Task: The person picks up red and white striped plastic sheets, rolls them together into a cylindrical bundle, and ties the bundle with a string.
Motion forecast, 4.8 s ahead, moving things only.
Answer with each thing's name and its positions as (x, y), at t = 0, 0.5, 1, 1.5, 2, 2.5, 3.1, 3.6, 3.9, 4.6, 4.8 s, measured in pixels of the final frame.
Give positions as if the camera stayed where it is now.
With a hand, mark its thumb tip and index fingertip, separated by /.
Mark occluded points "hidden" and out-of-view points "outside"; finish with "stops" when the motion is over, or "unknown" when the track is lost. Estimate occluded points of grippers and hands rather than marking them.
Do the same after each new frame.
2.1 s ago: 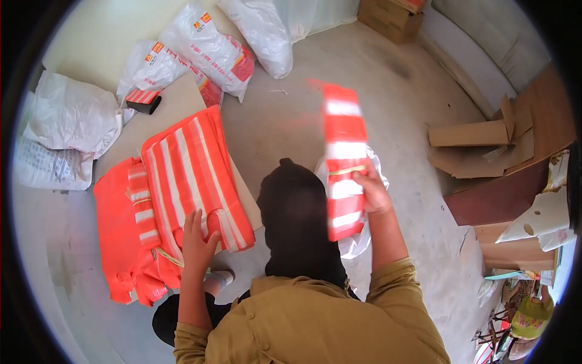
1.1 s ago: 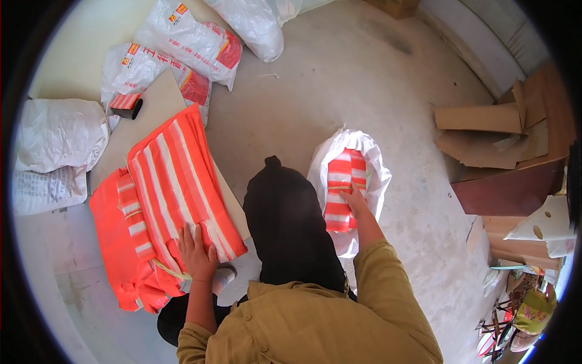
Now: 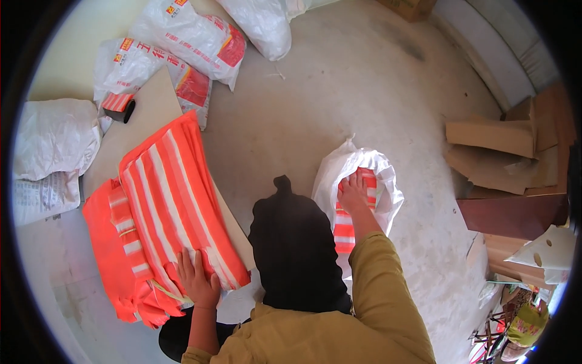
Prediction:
tied red and white striped plastic bundle: (346, 214) (349, 218) (348, 208) (348, 201) (347, 195) (361, 183) hidden hidden hidden hidden hidden
red and white striped plastic sheets: (175, 207) (175, 207) (175, 207) (175, 207) (175, 207) (175, 207) (175, 207) (175, 207) (175, 207) (164, 222) (168, 218)
bunch of yellow-green strings: (166, 291) (166, 291) (166, 291) (166, 291) (166, 291) (166, 291) (166, 291) (150, 292) (153, 291) (156, 286) (157, 285)
right hand: (339, 190)/(344, 176) (344, 188)/(351, 173) (351, 212)/(363, 196) (342, 223)/(341, 206) (335, 227)/(335, 218) (358, 202)/(365, 189) (227, 269)/(209, 252) (234, 272)/(218, 264) (227, 273)/(216, 263) (216, 250)/(206, 243) (210, 240)/(209, 233)

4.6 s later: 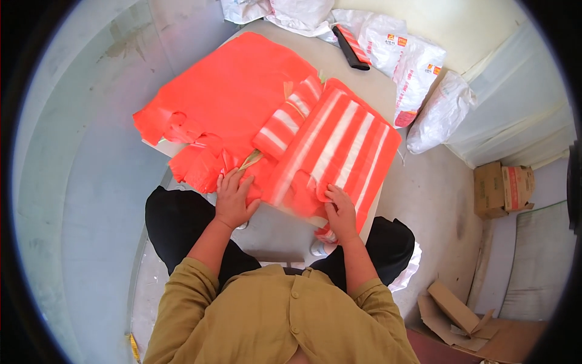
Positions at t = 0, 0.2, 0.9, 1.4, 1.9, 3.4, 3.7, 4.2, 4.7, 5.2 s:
bunch of yellow-green strings: (248, 162) (249, 162) (241, 176) stops
left hand: (258, 201)/(252, 177) (258, 201)/(251, 177) (272, 212)/(272, 191) (303, 183)/(313, 180) (290, 186)/(296, 182) (297, 191)/(293, 187) (303, 188)/(307, 180) (295, 192)/(308, 186) (305, 192)/(313, 186) (311, 185)/(315, 180)
right hand: (329, 205)/(328, 193) (334, 196)/(333, 191) (338, 189)/(333, 193) (338, 195)/(330, 195) (336, 201)/(326, 202) (315, 216)/(314, 212) (312, 217)/(312, 212) (317, 210)/(316, 205) (357, 203)/(359, 191) (367, 202)/(371, 193)

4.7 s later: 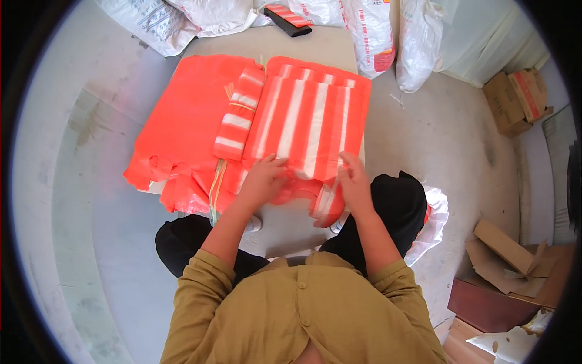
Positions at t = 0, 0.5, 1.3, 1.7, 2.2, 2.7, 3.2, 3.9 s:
left hand: (283, 179)/(289, 170) (284, 170)/(288, 163) (283, 182)/(290, 173) (282, 187)/(294, 176) (290, 193)/(288, 171) (280, 189)/(294, 171) (277, 181)/(289, 166) (276, 183)/(292, 171)
right hand: (338, 170)/(338, 157) (352, 166)/(358, 153) (349, 209)/(356, 189) (327, 168)/(324, 165) (306, 153)/(300, 160) (303, 169)/(301, 156) (351, 161)/(349, 153) (332, 186)/(333, 162)

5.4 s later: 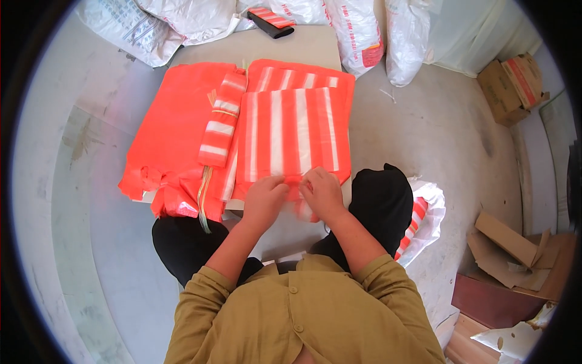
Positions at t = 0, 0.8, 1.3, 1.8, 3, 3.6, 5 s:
left hand: (284, 195)/(284, 187) (284, 198)/(289, 180) (260, 198)/(262, 187) (255, 184)/(255, 190) (245, 182)/(247, 186) (243, 177)/(242, 185) (246, 198)/(246, 187)
right hand: (304, 184)/(306, 181) (300, 194)/(296, 178) (311, 199)/(311, 195) (304, 173)/(313, 175) (343, 179)/(346, 179) stops

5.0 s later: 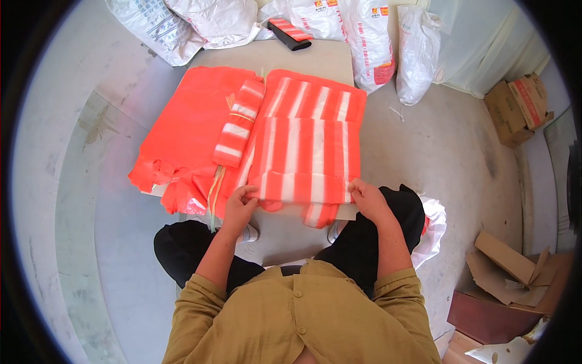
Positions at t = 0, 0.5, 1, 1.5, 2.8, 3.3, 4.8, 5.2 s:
red and white striped plastic sheets: (306, 147) (306, 147) (305, 146) (303, 163) (301, 171) (300, 172) (302, 170) (305, 170)
left hand: (255, 200)/(256, 189) (254, 198)/(258, 183) (252, 199)/(257, 190) (252, 177)/(255, 177) (251, 186)/(243, 172) (252, 188)/(247, 175) (251, 186)/(251, 181) (256, 201)/(254, 190)
right hand: (353, 192)/(353, 190) (353, 201)/(348, 189) (360, 193)/(353, 187) (356, 172)/(357, 169) (352, 174)/(347, 167) (353, 171)/(348, 162) (354, 171)/(352, 166) (353, 188)/(351, 167)

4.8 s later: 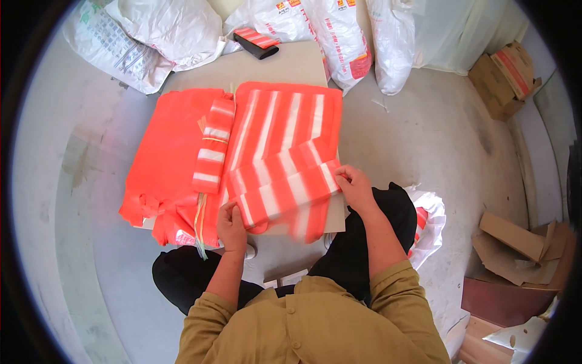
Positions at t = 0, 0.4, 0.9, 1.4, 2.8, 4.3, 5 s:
red and white striped plastic sheets: (284, 185) (286, 185) (285, 187) (287, 194) (285, 196) (286, 196) (293, 193)
left hand: (235, 208)/(235, 203) (243, 222)/(239, 212) (247, 231)/(242, 213) (242, 237)/(244, 220) (232, 198)/(226, 190) (235, 198)/(231, 193) (273, 218)/(268, 189)
right hand: (338, 178)/(336, 172) (339, 196)/(334, 174) (344, 193)/(334, 177) (348, 198)/(339, 189) (332, 177)/(335, 157) (331, 175)/(336, 166) (287, 216)/(276, 191)

